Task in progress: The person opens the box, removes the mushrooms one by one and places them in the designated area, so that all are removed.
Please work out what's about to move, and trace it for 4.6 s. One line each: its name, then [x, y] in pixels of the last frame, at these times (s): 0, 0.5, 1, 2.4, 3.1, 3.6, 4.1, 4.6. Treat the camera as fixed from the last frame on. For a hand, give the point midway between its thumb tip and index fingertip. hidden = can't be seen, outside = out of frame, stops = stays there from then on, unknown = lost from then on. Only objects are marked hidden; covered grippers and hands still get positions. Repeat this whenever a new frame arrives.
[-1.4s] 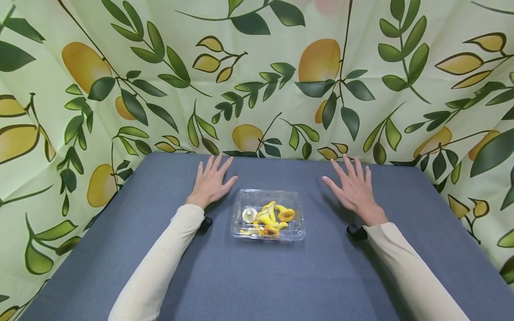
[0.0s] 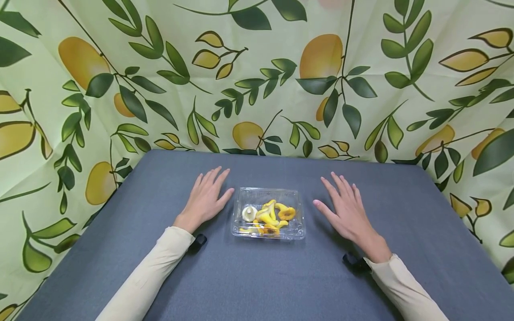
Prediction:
left hand: [232, 180] [233, 189] [235, 200] [233, 227] [236, 227] [236, 226] [236, 221] [237, 222]

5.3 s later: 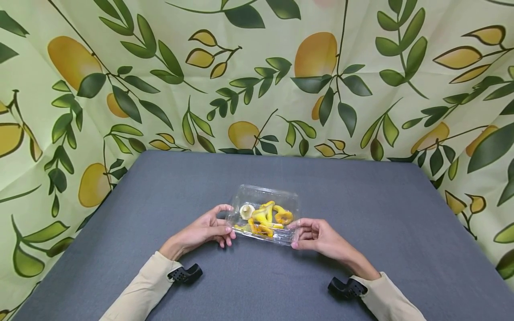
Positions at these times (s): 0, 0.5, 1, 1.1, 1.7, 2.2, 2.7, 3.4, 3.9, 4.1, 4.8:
right hand: [292, 240] [295, 232] [297, 227] [297, 224] [295, 224] [297, 222] stops

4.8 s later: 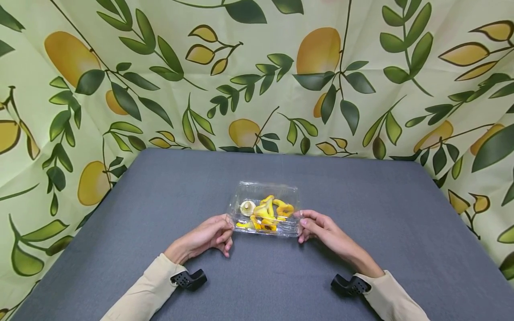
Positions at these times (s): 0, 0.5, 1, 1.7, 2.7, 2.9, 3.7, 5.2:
left hand: [233, 231] [234, 231] [234, 225] [237, 211] unknown
right hand: [300, 220] [302, 216] [304, 201] [302, 178] [299, 181] [300, 183] [290, 188] [262, 211]

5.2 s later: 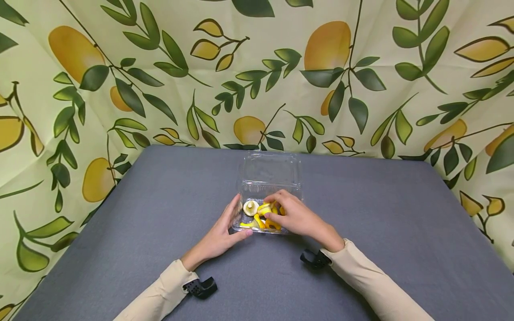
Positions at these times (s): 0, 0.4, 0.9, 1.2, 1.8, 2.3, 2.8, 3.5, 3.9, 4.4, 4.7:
yellow chanterelle mushroom: [266, 210] [267, 211] [266, 211] [267, 211] [269, 213] [269, 211] [268, 208] [269, 205] [276, 198] [289, 188] [304, 181]
right hand: [267, 211] [267, 212] [267, 211] [267, 212] [268, 215] [268, 214] [267, 214] [270, 210] [277, 200] [291, 191] [306, 182]

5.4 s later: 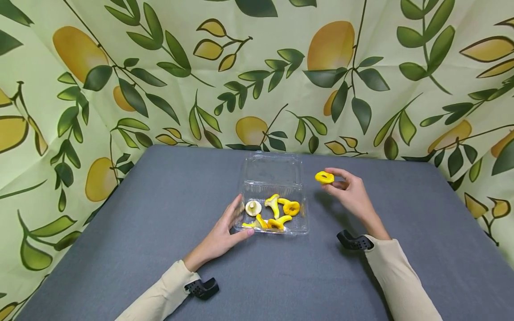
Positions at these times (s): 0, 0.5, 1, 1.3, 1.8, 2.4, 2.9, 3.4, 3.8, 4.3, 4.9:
yellow chanterelle mushroom: [325, 179] [337, 184] [338, 191] [338, 195] stops
right hand: [327, 179] [339, 181] [342, 188] [341, 192] [343, 194] [347, 189] [340, 185] [328, 189] [319, 193] [308, 198] [297, 205]

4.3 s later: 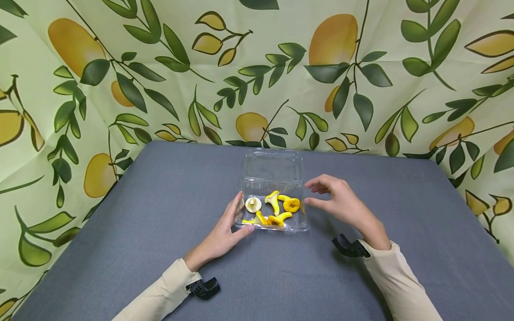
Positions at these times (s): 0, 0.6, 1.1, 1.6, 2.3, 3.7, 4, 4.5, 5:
right hand: [308, 196] [297, 202] [286, 212] [282, 216] [278, 216] stops

